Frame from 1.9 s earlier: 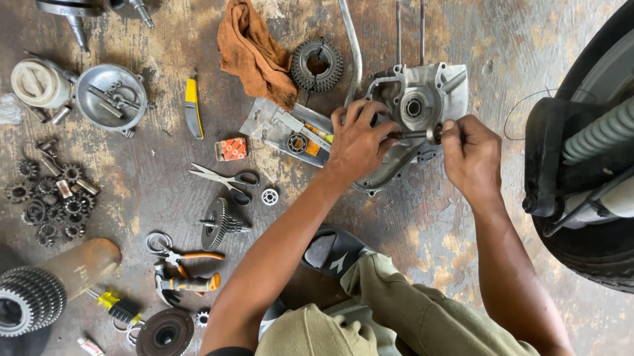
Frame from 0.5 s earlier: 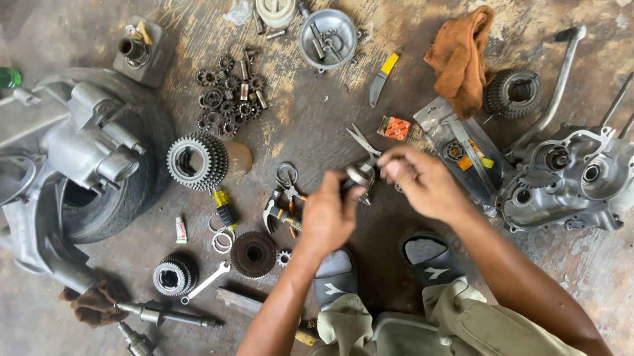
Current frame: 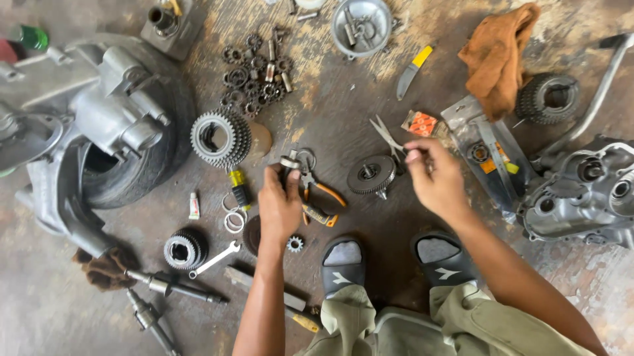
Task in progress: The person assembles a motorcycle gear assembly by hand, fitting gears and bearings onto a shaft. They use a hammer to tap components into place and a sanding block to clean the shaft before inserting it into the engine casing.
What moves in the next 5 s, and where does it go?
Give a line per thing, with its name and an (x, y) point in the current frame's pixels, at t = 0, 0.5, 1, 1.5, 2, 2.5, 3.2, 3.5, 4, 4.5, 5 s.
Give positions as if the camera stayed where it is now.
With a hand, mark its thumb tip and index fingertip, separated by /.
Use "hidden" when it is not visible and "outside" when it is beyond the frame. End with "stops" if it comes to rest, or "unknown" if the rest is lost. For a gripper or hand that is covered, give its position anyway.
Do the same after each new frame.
short steel shaft: (288, 172) (261, 206) (288, 218) (302, 207) (301, 201) (302, 199) (303, 200) (302, 204) (312, 204) (312, 202) (311, 209)
small steel ball bearing: (290, 163) (260, 201) (285, 197) (299, 190) (300, 184) (300, 182) (301, 183) (304, 187) (309, 184) stops
claw hammer with orange and black handle: (309, 210) (296, 194) (332, 194) (340, 225) (351, 214) (355, 209) (371, 203) (379, 206) (360, 215) (363, 230) (363, 225)
left hand: (296, 173)/(287, 170) (260, 211)/(249, 200) (279, 204)/(277, 197) (278, 187)/(297, 171) (277, 180)/(297, 164) (278, 178)/(298, 164) (279, 177)/(301, 163) (285, 177)/(303, 161) (283, 179)/(304, 164) (283, 177)/(302, 166) (284, 179)/(304, 170)
right hand: (411, 153)/(405, 147) (314, 214)/(300, 194) (341, 209)/(339, 194) (354, 238)/(353, 207) (362, 229)/(364, 200) (362, 224)/(369, 201) (372, 221)/(386, 198) (377, 216)/(386, 210) (363, 229)/(376, 203) (369, 241)/(374, 209) (371, 222)/(377, 215)

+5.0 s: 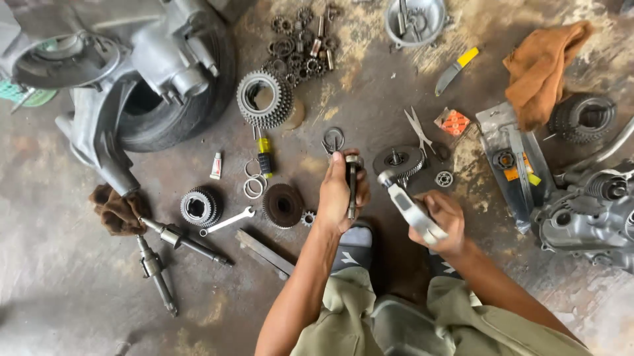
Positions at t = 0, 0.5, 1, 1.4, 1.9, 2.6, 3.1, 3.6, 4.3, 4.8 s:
short steel shaft: (353, 188) (322, 183) (336, 179) (357, 193) (379, 196) (392, 196) (393, 191) (380, 191) (352, 178) (356, 179)
small steel ball bearing: (354, 160) (318, 159) (342, 175) (369, 197) (416, 177) (435, 175) (436, 174) (417, 186) (396, 210) (409, 209)
claw hammer with orange and black handle: (414, 210) (368, 206) (361, 199) (390, 199) stops
left hand: (332, 153)/(353, 149) (299, 157)/(316, 149) (341, 177)/(341, 165) (373, 212)/(359, 177) (366, 211)/(367, 180) (383, 226)/(378, 184) (379, 205)/(380, 183) (379, 192)/(385, 183) (355, 181)/(355, 172) (357, 180)/(355, 170)
right hand: (412, 211)/(416, 206) (379, 220)/(379, 202) (367, 211)/(362, 201) (374, 213)/(364, 182) (413, 194)/(407, 164) (428, 179)/(418, 174) (434, 176)/(424, 174) (411, 199)/(419, 168) (395, 224)/(390, 203) (410, 222)/(404, 205)

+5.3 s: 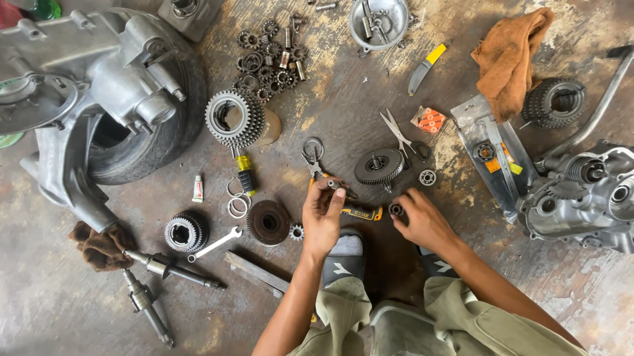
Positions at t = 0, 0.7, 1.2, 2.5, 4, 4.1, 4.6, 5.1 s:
short steel shaft: (341, 189) (325, 180) (334, 177) (333, 159) stops
large flat steel gear on a shaft: (379, 166) (379, 162) (380, 160) (375, 159) (380, 147) (377, 149) (302, 180) (294, 205)
left hand: (341, 191)/(341, 182) (324, 180)/(322, 175) (334, 165)/(326, 162) (392, 199)/(351, 154) (401, 178)/(362, 154) (394, 188)/(382, 162) (326, 207)/(308, 185) (287, 223)/(292, 203)
right hand: (395, 219)/(396, 202) (378, 189)/(393, 177) (381, 193)/(397, 179) (371, 195)/(382, 179) (378, 183)/(391, 162) (375, 183)/(387, 162) (333, 185)/(331, 169) (330, 183)/(337, 179)

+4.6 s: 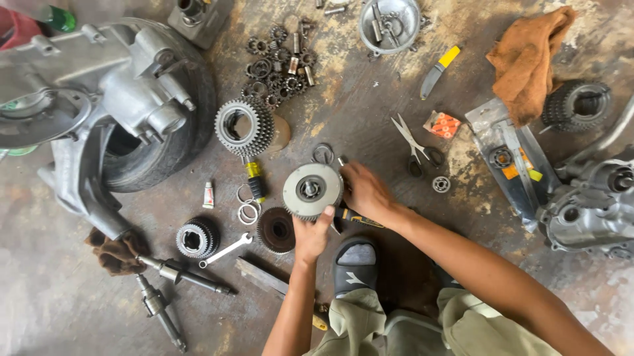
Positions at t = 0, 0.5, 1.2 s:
large flat steel gear on a shaft: (312, 191) (314, 211) (333, 196)
orange-handled pliers: (327, 178) (328, 179) (408, 149)
left hand: (336, 211)/(317, 189) (297, 226)/(302, 206) (308, 200)/(328, 189)
right hand: (343, 189)/(340, 172) (340, 186)/(347, 182) (421, 158)/(416, 148)

